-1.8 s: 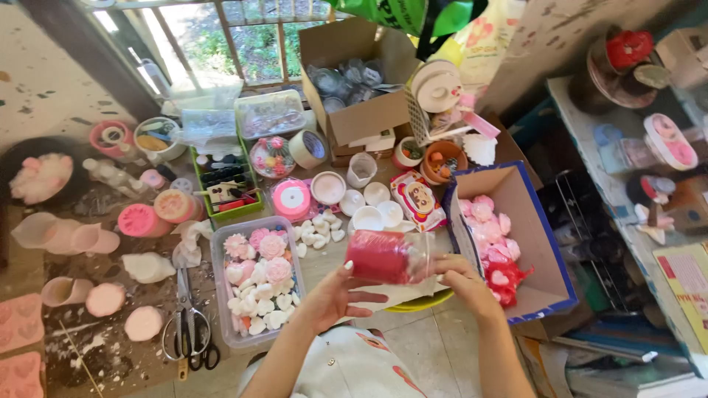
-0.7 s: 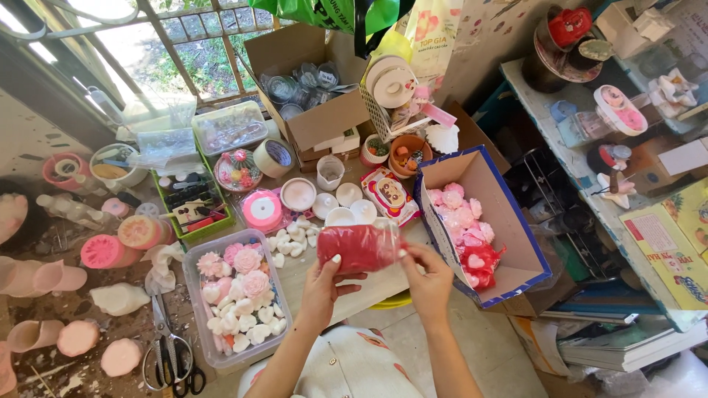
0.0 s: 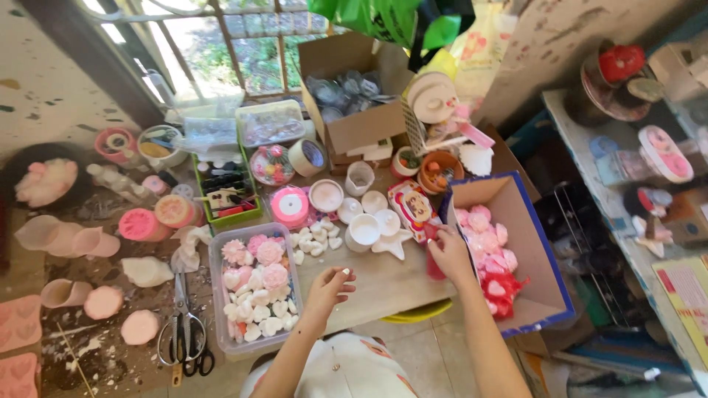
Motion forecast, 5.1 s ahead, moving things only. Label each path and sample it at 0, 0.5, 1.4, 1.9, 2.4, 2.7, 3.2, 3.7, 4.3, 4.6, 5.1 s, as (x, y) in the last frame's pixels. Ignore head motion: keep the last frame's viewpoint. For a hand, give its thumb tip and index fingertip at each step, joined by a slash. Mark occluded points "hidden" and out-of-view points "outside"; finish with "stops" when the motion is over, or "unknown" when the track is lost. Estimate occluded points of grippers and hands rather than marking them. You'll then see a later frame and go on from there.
red organza drawstring pouch: (433, 233) (331, 252) (223, 325) (149, 383) (139, 361) (140, 351) (220, 285) (301, 250) (343, 243) (348, 248) (368, 230)
small pale wax heart: hidden hidden hidden hidden hidden (257, 282) (278, 226) (302, 239) (347, 231) (343, 256) (356, 240)
left hand: (345, 273)/(350, 272) (327, 265)/(328, 270) (229, 335)/(200, 316) (172, 371)/(135, 378) (166, 349)/(115, 360) (166, 339)/(111, 348) (232, 284)/(193, 271) (314, 240)/(293, 230) (332, 219)/(344, 217) (340, 219)/(343, 214) (353, 241)/(356, 228)
right hand: (431, 241)/(435, 238) (354, 257)/(361, 235) (242, 314)/(224, 312) (257, 311)/(251, 296) (259, 304)/(253, 291) (259, 296)/(260, 284) (280, 232)/(276, 218) (303, 245)/(315, 234) (352, 210)/(351, 209) (357, 217)/(356, 215) (395, 211)/(387, 211)

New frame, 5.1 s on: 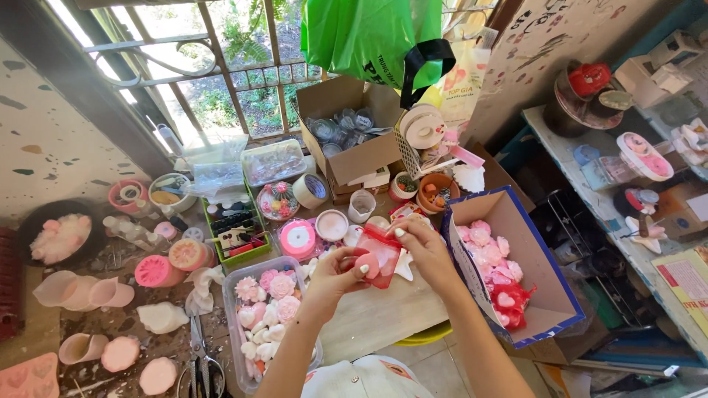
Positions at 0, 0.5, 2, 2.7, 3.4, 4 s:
red organza drawstring pouch: (377, 255) (384, 267) (372, 269) (372, 300) (364, 280) (369, 282)
small pale wax heart: (367, 265) (377, 268) (364, 276) (375, 279) (374, 285) (372, 290)
left hand: (364, 267)/(365, 255) (372, 277)/(374, 252) (363, 285)/(362, 257) (362, 265)/(368, 255) (345, 256)/(360, 247) (328, 250)/(343, 238)
right hand: (400, 235)/(393, 236) (400, 276)/(402, 267) (393, 252)/(397, 241) (376, 268)/(380, 267) (414, 249)/(397, 248) (416, 257)/(405, 259)

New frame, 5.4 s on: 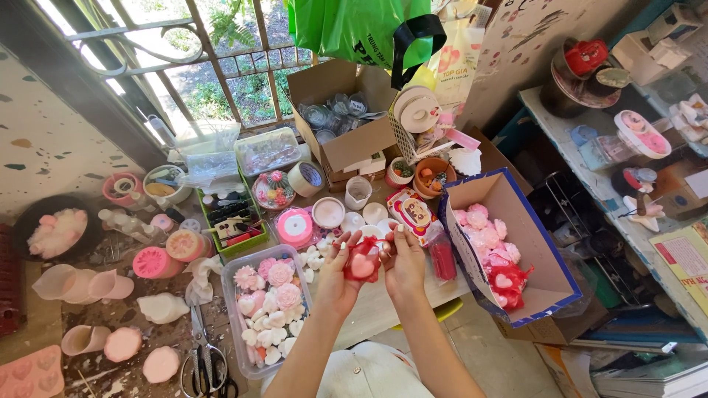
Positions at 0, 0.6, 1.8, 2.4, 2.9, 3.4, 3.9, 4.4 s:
left hand: (341, 245)/(348, 233) (350, 249)/(353, 248) (355, 256)/(355, 249) (356, 252)/(359, 249) (351, 251)/(352, 249) (348, 252)/(350, 249) (345, 253)/(349, 252) (332, 250)/(338, 251)
right hand: (400, 229)/(393, 225) (360, 246)/(358, 241) (369, 246)/(365, 245) (364, 247)/(361, 247) (364, 259)/(358, 244) (362, 253)/(364, 246) (368, 255)/(366, 250) (389, 252)/(385, 250)

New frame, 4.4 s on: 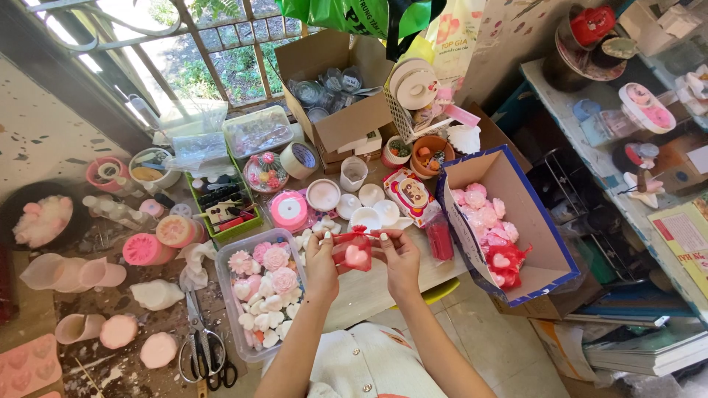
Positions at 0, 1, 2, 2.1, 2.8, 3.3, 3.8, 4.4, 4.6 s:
clear plastic pack of red pouches: (438, 237) (438, 237) (434, 242) (431, 242) (395, 250) (403, 260) stops
red organza drawstring pouch: (355, 252) (372, 271) (517, 270) stops
small pale wax heart: (355, 256) (370, 279) hidden hidden hidden hidden hidden hidden hidden
left hand: (326, 234)/(332, 234) (355, 250)/(357, 249) (265, 278)/(262, 271) (279, 277)/(280, 270) (377, 265)/(376, 235) (382, 274)/(384, 238) (377, 248)/(389, 229) (372, 245)/(386, 239) (372, 244)/(385, 237)
right hand: (384, 235)/(380, 232) (370, 267)/(365, 259) (428, 222)/(424, 215) (428, 223)/(426, 216) (453, 264)/(441, 252) (436, 266)/(436, 252) (426, 269)/(425, 252) (432, 265)/(434, 252) (435, 266)/(437, 263)

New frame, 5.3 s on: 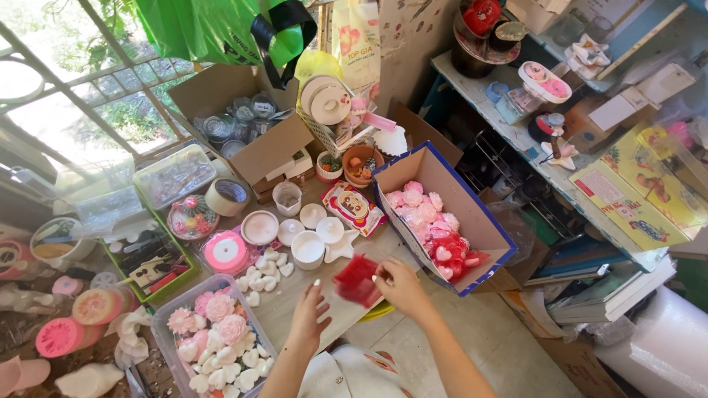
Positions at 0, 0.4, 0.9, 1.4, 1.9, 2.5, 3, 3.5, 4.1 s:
clear plastic pack of red pouches: (358, 283) (375, 234) (381, 248) stops
red organza drawstring pouch: (352, 275) (358, 243) (235, 320) outside outside (188, 364) (273, 332) (300, 310) (303, 309)
small pale wax heart: hidden hidden hidden hidden (219, 348) (207, 366) (268, 301) (300, 295) (302, 311)
left hand: (317, 287)/(317, 286) (298, 295)/(299, 288) (219, 321)/(218, 318) outside outside (202, 369)/(191, 362) (280, 314)/(282, 301) (291, 282)/(299, 277) (285, 273)/(304, 274)
right hand: (377, 281)/(380, 277) (365, 247)/(365, 244) (301, 301)/(297, 301) (242, 362)/(230, 351) (224, 357)/(221, 342) (220, 369)/(201, 359) (270, 304)/(270, 287) (298, 286)/(289, 277) (306, 285)/(301, 285)

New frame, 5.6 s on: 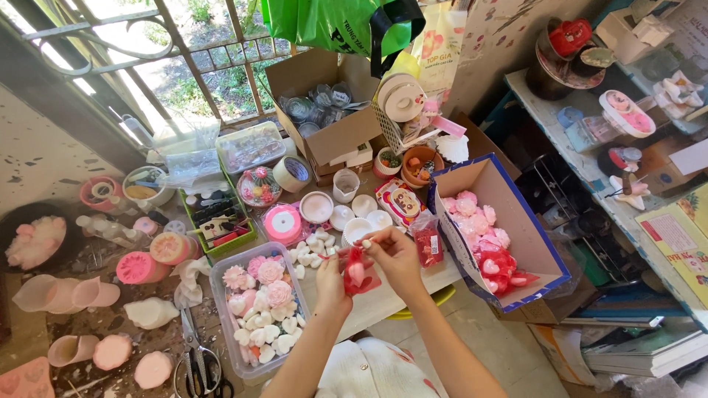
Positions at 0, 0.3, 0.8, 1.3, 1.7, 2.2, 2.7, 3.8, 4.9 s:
red organza drawstring pouch: (358, 273) (363, 274) (365, 269) (370, 278) (367, 275) (373, 278) stops
small pale wax heart: (355, 273) (358, 274) (364, 277) (370, 281) (365, 276) (372, 280) stops
left hand: (334, 254)/(346, 251) (342, 250)/(350, 241) (353, 257)/(357, 256) (356, 253)/(359, 248) (350, 250)/(355, 245) (360, 254)/(364, 251) (359, 252)/(366, 253) stops
right hand: (368, 243)/(373, 243) (359, 244)/(364, 242) (351, 255)/(352, 244) (366, 247)/(375, 243) (369, 255)/(363, 247) (372, 257)/(369, 257) (371, 260)/(374, 253) (374, 259)/(374, 251) (378, 262)/(380, 251)

